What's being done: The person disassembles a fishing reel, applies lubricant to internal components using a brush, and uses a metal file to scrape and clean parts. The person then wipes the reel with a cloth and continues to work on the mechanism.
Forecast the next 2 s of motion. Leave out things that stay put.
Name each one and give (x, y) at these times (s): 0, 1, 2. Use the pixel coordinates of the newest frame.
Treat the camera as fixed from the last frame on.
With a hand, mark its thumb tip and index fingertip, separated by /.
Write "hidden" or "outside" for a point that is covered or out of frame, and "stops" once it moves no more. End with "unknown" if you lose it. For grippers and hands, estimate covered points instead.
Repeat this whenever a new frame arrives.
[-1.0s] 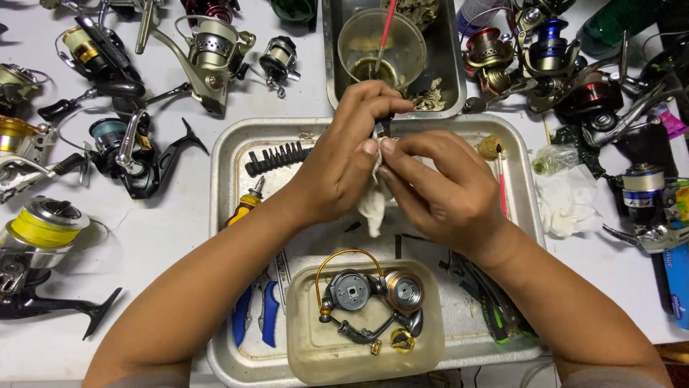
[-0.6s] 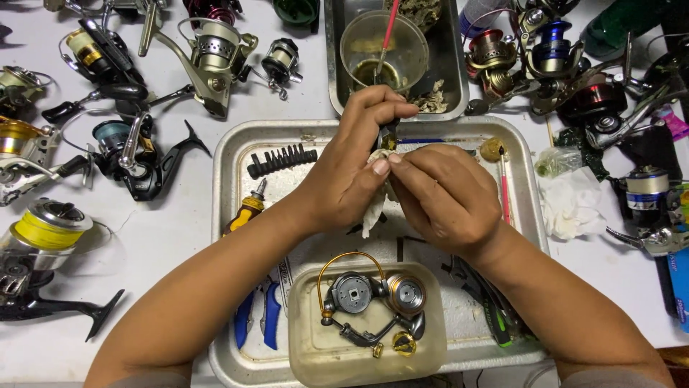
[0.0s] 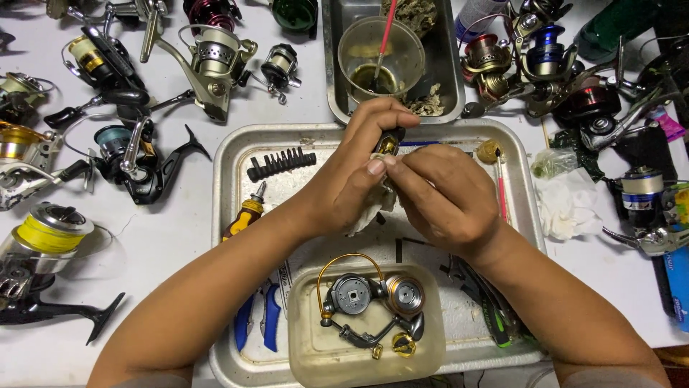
crumpled white cloth: (376, 198) (443, 182) (428, 237)
small black reel body with brass fitting: (389, 141) (384, 140) (369, 132)
left hand: (378, 160)/(415, 122) (381, 152)/(413, 122) (371, 144)/(395, 112)
right hand: (397, 176)/(388, 160) (469, 165)/(464, 151) (446, 175)/(436, 142)

